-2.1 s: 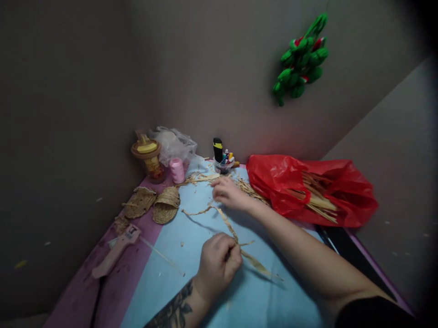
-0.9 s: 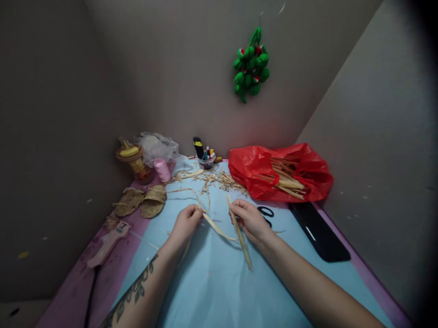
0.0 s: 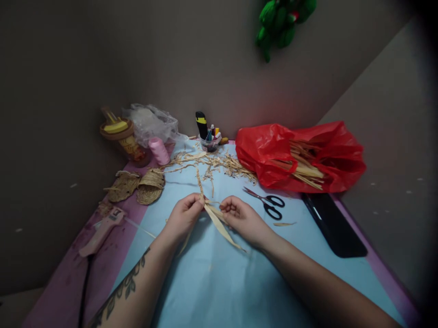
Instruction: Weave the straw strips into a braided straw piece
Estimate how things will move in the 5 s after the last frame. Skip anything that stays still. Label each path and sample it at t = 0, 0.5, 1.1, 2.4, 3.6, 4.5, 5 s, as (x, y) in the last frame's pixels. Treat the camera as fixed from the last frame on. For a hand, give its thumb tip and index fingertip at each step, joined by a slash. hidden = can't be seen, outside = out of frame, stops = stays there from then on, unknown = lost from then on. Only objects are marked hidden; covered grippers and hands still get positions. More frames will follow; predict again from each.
braided straw piece: (205, 200) (208, 202) (212, 206) (217, 213) (211, 210) (216, 209) (217, 209)
wide straw strip: (220, 226) (228, 227) (230, 231) (227, 246) (213, 267) (204, 268) (204, 262)
left hand: (207, 200)/(206, 207) (211, 202)/(211, 209) (215, 206)/(215, 216) (218, 214)/(214, 224) (214, 206)/(212, 217) (219, 211)/(214, 213) (218, 213)/(216, 221)
right hand: (220, 214)/(221, 210) (216, 221)/(215, 212) (219, 216)/(213, 215) (220, 217)/(228, 217) (218, 218)/(212, 220) (217, 213)/(220, 218) (220, 214)/(220, 219)

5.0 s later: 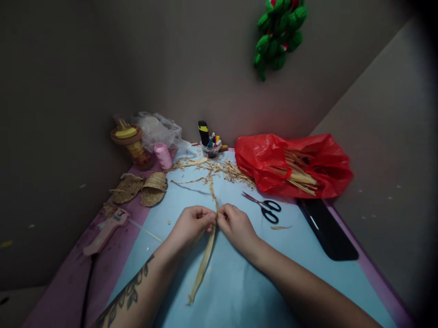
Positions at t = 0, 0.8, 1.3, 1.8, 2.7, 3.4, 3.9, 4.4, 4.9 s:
wide straw strip: (205, 260) (236, 239) (185, 266) (193, 262) (194, 259) (203, 246) (208, 237) (220, 260) (245, 253)
left hand: (218, 214)/(216, 222) (222, 222)/(227, 220) (221, 219)/(215, 228) (221, 213)/(218, 222) (211, 205)/(210, 215) (216, 211)/(215, 221) (219, 216)/(215, 216) (221, 218)/(224, 220) (220, 215)/(221, 205)
right hand: (220, 216)/(220, 220) (222, 206)/(227, 212) (218, 218)/(218, 220) (219, 215)/(221, 218) (216, 221)/(211, 214) (219, 215)/(218, 220) (221, 216)/(221, 220) (223, 211)/(224, 215) (219, 210)/(222, 215)

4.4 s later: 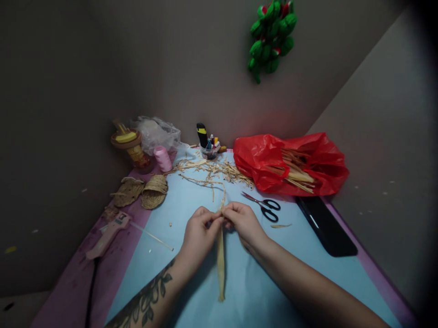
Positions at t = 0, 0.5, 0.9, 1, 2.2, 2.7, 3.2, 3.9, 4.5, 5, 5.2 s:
braided straw piece: (222, 209) (220, 209) (217, 211) (217, 210) (214, 212) (204, 206) (215, 218) (209, 239) (216, 243) (222, 246) (223, 245)
wide straw strip: (221, 260) (246, 252) hidden hidden hidden hidden hidden (231, 268) (242, 292) (250, 302) (250, 300)
left hand: (221, 218)/(224, 220) (220, 216)/(221, 206) (218, 217)/(217, 223) (219, 216)/(216, 224) (214, 212)/(210, 222) (207, 206)/(203, 213) (216, 222)/(213, 230) (214, 244)/(207, 247) (217, 250)/(212, 253) (225, 258)/(219, 258) (225, 257)/(219, 257)
right hand: (223, 212)/(224, 216) (219, 211)/(222, 216) (220, 216)/(219, 218) (220, 216)/(219, 219) (215, 222)/(214, 228) (203, 243)/(197, 224) (226, 229)/(227, 213) (231, 234)/(223, 230) (231, 237)/(227, 238) (217, 252)/(225, 251) (218, 253)/(226, 252)

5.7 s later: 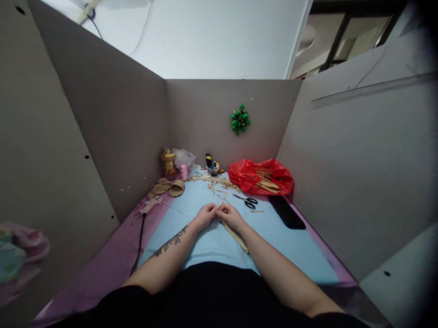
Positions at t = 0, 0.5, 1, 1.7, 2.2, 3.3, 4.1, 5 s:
left hand: (219, 207)/(218, 213) (218, 207)/(217, 211) (223, 207)/(219, 213) (221, 210)/(223, 207) (220, 210)/(222, 210) (218, 210)/(219, 212) (222, 214)/(224, 214) (226, 208)/(228, 208)
right hand: (216, 212)/(221, 213) (220, 210)/(222, 211) (221, 207)/(223, 211) (222, 207)/(223, 211) (221, 207)/(223, 211) (221, 208)/(221, 211) (222, 206)/(222, 208) (224, 202)/(224, 207)

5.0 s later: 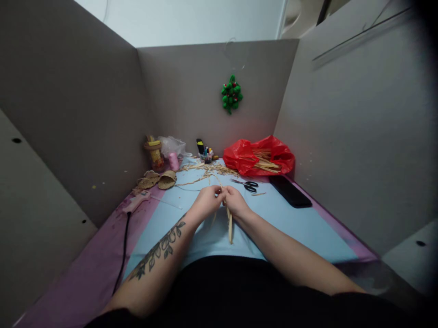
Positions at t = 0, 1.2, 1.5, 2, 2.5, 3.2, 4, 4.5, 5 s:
wide straw strip: (231, 225) (234, 225) (242, 223) (226, 226) (204, 219) (210, 218) (217, 218) (232, 210) (227, 209)
left hand: (224, 195)/(226, 195) (219, 190)/(215, 195) (217, 191)/(214, 197) (217, 190)/(215, 195) (216, 186)/(216, 191) (217, 189)/(217, 196) (222, 196)/(222, 200) (223, 197)/(226, 201) (217, 192)/(220, 189)

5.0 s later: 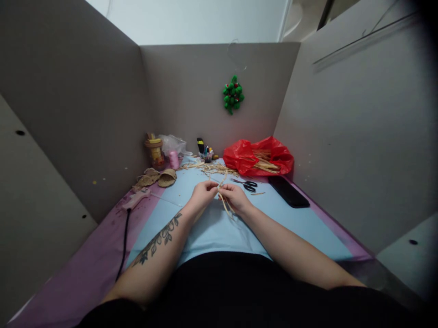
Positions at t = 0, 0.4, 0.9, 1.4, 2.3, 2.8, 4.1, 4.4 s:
wide straw strip: (227, 207) (227, 208) (228, 206) (222, 208) (223, 205) (216, 209) (229, 217) (234, 215)
left hand: (217, 190)/(220, 187) (219, 194)/(217, 197) (217, 193)/(217, 197) (216, 192)/(216, 196) (219, 190)/(218, 192) (219, 191)/(218, 196) (220, 191)/(217, 192) (222, 192)/(220, 193)

